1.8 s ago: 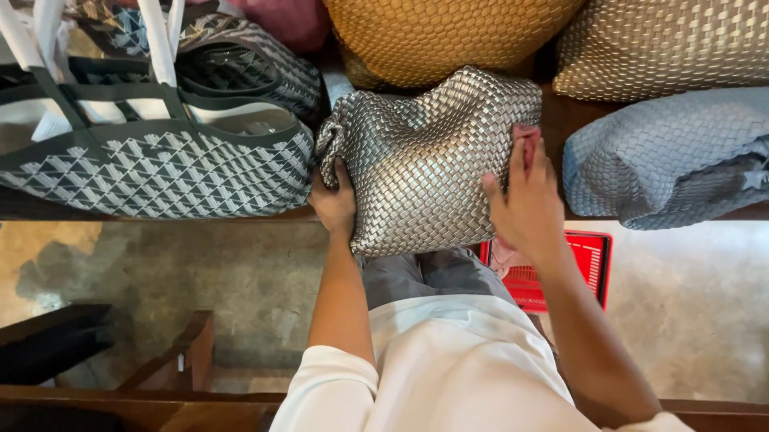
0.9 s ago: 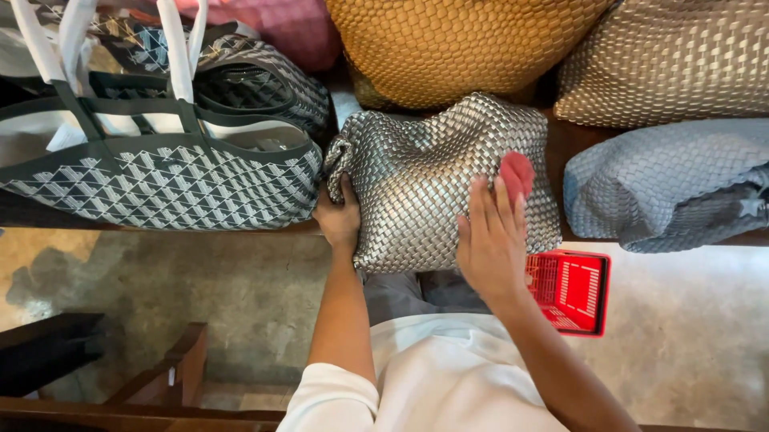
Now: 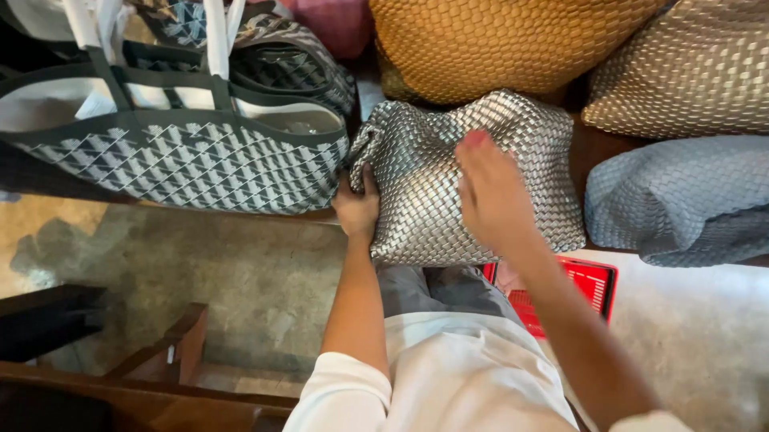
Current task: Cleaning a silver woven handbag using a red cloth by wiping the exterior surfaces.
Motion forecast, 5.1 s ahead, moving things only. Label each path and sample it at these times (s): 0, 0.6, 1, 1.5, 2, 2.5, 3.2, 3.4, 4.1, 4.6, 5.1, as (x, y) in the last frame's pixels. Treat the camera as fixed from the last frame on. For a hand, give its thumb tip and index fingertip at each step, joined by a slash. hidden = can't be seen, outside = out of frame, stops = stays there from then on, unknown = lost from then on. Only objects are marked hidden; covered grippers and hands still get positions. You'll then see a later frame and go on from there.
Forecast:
silver woven handbag: (466, 182) (470, 181) (465, 175) (468, 174) (458, 175) (480, 181) (487, 176) (495, 178) (493, 177) (494, 172) (484, 177)
red cloth: (476, 142) (385, 164) (505, 161) (401, 222) (541, 163) (547, 135) (443, 214) (376, 165) (594, 187) (588, 174) (580, 158)
left hand: (368, 164)/(360, 177) (368, 168)/(358, 172) (369, 165)/(356, 169) (370, 157)/(354, 161) (385, 159)/(366, 160) (484, 176)/(489, 132) (492, 151)/(490, 110) (491, 150)/(489, 109) (505, 152)/(499, 110) (487, 148)/(482, 107) (493, 149)/(489, 108)
right hand: (463, 180)/(458, 149) (402, 200)/(368, 171) (510, 195)/(494, 157) (424, 246)/(403, 236) (546, 186)/(535, 174) (555, 152)/(548, 143) (434, 242)/(438, 231) (390, 223)/(393, 191) (551, 221)/(586, 199) (388, 259)/(381, 242) (554, 203)/(577, 171)

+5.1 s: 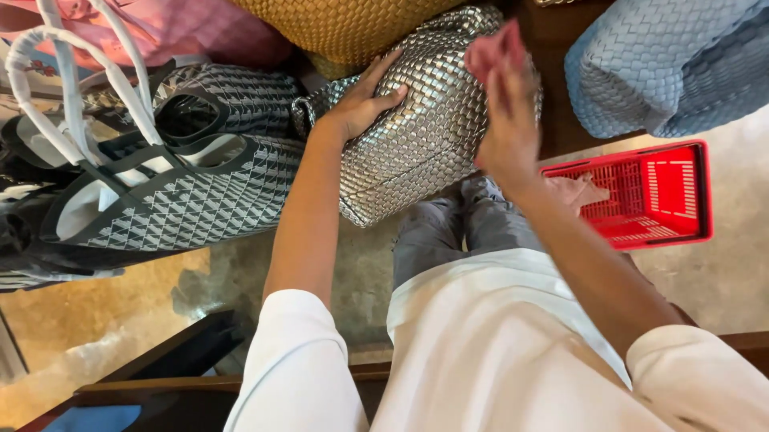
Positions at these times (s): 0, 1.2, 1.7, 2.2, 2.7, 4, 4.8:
red cloth: (495, 55) (527, 125) (518, 58) (531, 117) (506, 53) (506, 107) (491, 69)
left hand: (408, 88)/(399, 50) (407, 96)/(398, 57) (408, 94)/(399, 59) (406, 87)/(399, 59) (402, 96)/(396, 64) (450, 151)/(428, 118) (471, 145)/(437, 110)
right hand: (498, 112)/(489, 71) (517, 166)/(518, 133) (514, 104)/(506, 67) (521, 167)/(517, 125) (527, 57)/(508, 51) (499, 139)/(512, 124) (502, 78)/(497, 31)

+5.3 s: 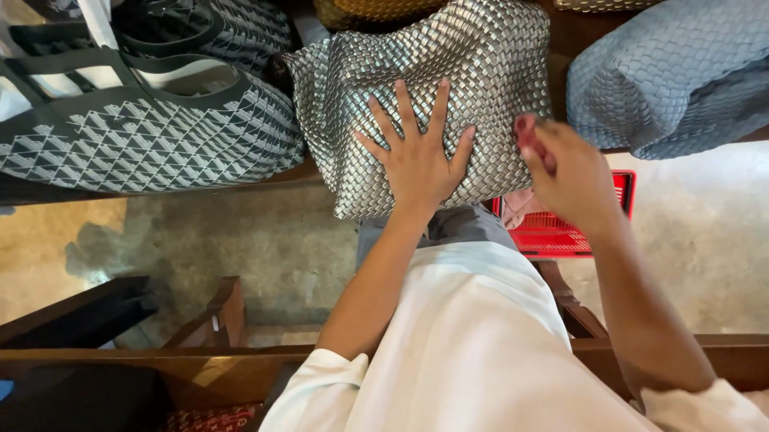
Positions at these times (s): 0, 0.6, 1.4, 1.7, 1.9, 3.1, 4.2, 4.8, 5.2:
red cloth: (529, 134) (500, 69) (514, 82) (496, 28) (509, 84) (563, 98) (560, 79) (533, 10) (564, 40)
left hand: (474, 130)/(442, 85) (468, 134)/(442, 92) (469, 137)/(441, 94) (469, 137)/(442, 93) (468, 132)/(440, 90) (465, 131)/(439, 88) (467, 138)/(441, 97) (462, 144)/(438, 102) (470, 164)/(450, 124)
right hand: (531, 156)/(530, 136) (508, 23)/outside (517, 90)/(511, 48) (520, 41)/(506, 11) (533, 96)/(519, 70) (561, 119)/(561, 117) (564, 90)/(544, 76) (543, 14)/(530, 20) (568, 55)/(565, 41)

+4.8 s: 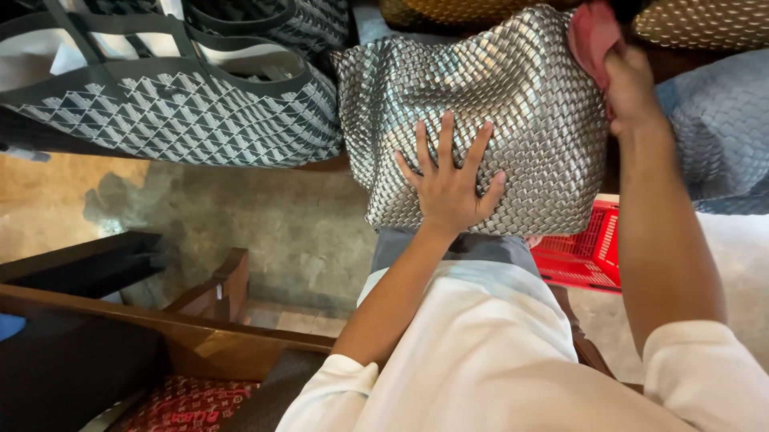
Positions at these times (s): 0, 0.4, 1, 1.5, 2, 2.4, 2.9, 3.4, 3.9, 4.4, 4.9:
silver woven handbag: (475, 125) (472, 138) (471, 136) (476, 133) (472, 133) (480, 121) (473, 125) (463, 128) (459, 137) (464, 126) (472, 128)
red cloth: (594, 42) (622, 76) (603, 24) (576, 168) (566, 36) (501, 158) (471, 60) (500, 173) (416, 131) (492, 187) (328, 307)
left hand: (503, 169)/(487, 124) (507, 190)/(496, 149) (508, 180)/(495, 137) (509, 182)/(500, 137) (511, 154)/(501, 108) (508, 165)/(491, 119) (508, 146)/(473, 100) (489, 182)/(459, 120) (414, 216)/(341, 177) (411, 220)/(356, 176) (421, 216)/(365, 172)
right hand: (603, 49)/(587, 51) (622, 94)/(620, 78) (598, 37)/(599, 50) (551, 216)/(557, 200) (526, 71)/(578, 10) (519, 184)/(499, 153) (497, 72)/(497, 47) (537, 182)/(545, 134) (419, 131)/(404, 93) (524, 187)/(512, 150) (491, 244)/(492, 162)

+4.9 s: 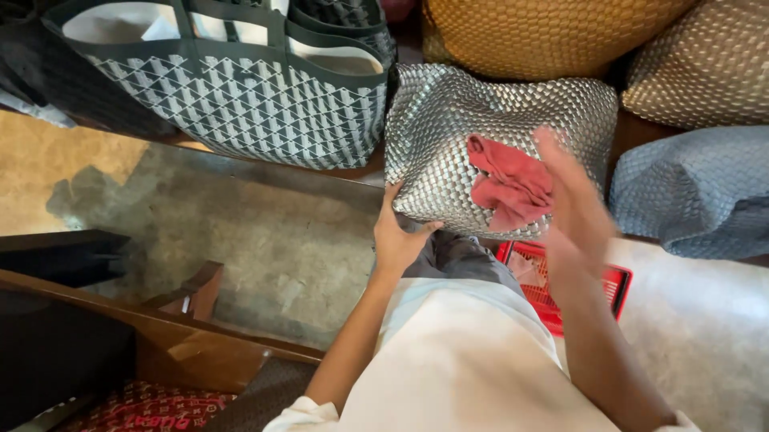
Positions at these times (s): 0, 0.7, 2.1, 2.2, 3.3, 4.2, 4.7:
silver woven handbag: (500, 149) (487, 147) (497, 149) (497, 148) (489, 142) (501, 149) (513, 137)
red cloth: (509, 182) (509, 182) (397, 197) (387, 193) (427, 160) (483, 150) (667, 104)
left hand: (446, 219)/(398, 177) (438, 215)/(387, 176) (425, 223)/(386, 183) (417, 221)/(377, 183) (423, 213)/(381, 183) (428, 210)/(392, 185) (438, 104)/(405, 125)
right hand: (540, 217)/(547, 152) (467, 182)/(487, 117) (403, 170)/(402, 162) (396, 192)/(399, 177) (442, 186)/(450, 139) (483, 184)/(456, 171) (600, 146)/(613, 114)

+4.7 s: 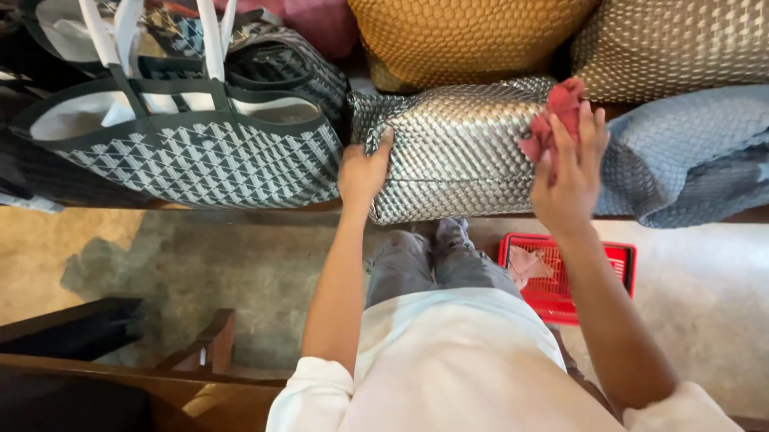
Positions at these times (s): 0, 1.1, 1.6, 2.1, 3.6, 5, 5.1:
red cloth: (556, 120) (468, 200) (490, 192) (416, 178) (513, 196) (542, 212) (544, 204)
left hand: (392, 133)/(370, 155) (473, 126)/(460, 104) (465, 118)/(455, 104) stops
right hand: (545, 148)/(548, 117) (474, 218)/(464, 199) (480, 216)/(471, 194) (408, 216)/(394, 199) (510, 200)/(516, 173) (525, 236)/(534, 208) (525, 228)/(540, 198)

